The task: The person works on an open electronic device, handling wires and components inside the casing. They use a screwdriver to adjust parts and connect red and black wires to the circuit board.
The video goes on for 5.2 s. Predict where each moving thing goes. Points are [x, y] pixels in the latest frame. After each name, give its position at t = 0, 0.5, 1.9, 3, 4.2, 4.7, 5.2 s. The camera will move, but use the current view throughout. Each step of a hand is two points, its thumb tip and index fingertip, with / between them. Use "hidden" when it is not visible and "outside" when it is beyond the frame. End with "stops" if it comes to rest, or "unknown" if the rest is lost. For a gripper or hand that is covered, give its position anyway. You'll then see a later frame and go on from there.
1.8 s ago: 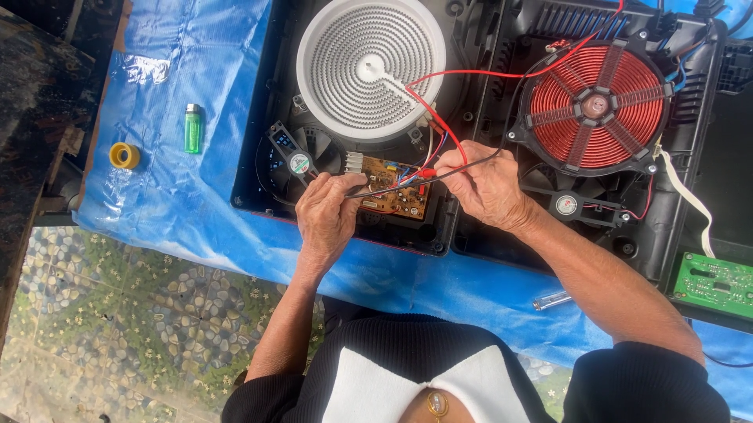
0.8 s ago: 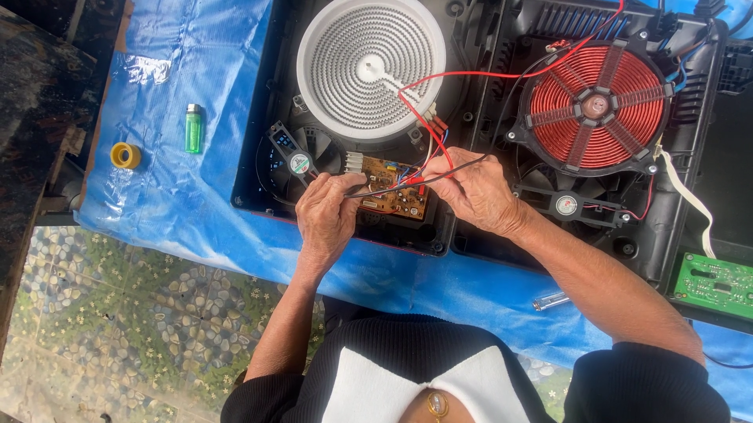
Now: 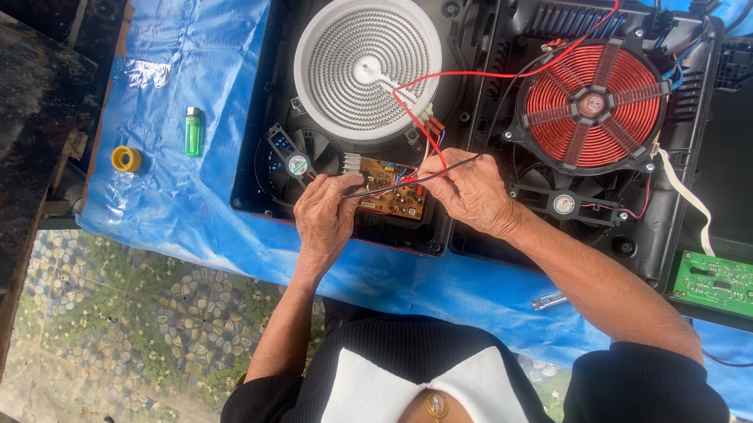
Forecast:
red test probe with lead: [414, 179] [414, 177] [433, 171] stops
right hand: [421, 175]/[419, 173] [421, 173]/[418, 172] [435, 162]/[439, 168] stops

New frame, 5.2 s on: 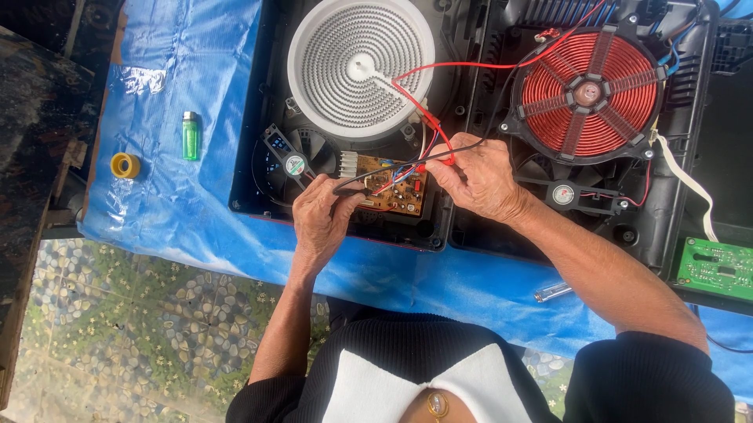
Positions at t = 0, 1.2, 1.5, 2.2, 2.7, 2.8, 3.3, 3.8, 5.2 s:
red test probe with lead: [428, 167] [425, 169] [424, 169] [412, 179] [413, 180] [413, 179] [411, 179] [412, 181] [409, 188]
black test probe with lead: [347, 189] [349, 189] [351, 189] [352, 191] [352, 192] [354, 191] [353, 192] [350, 192] [375, 204]
left hand: [363, 190]/[362, 186] [364, 191]/[360, 187] [365, 190]/[361, 187] [366, 190]/[362, 188] [366, 191]/[364, 188] [366, 190]/[365, 188] [367, 190]/[364, 187] [365, 192]/[362, 190] [380, 200]/[382, 192]
right hand: [428, 157]/[432, 160] [424, 161]/[428, 162] [424, 162]/[425, 162] [411, 179]/[410, 173] [410, 181]/[409, 174] [412, 181]/[411, 174] [412, 182]/[410, 175] [410, 183]/[408, 176] [408, 194]/[402, 188]

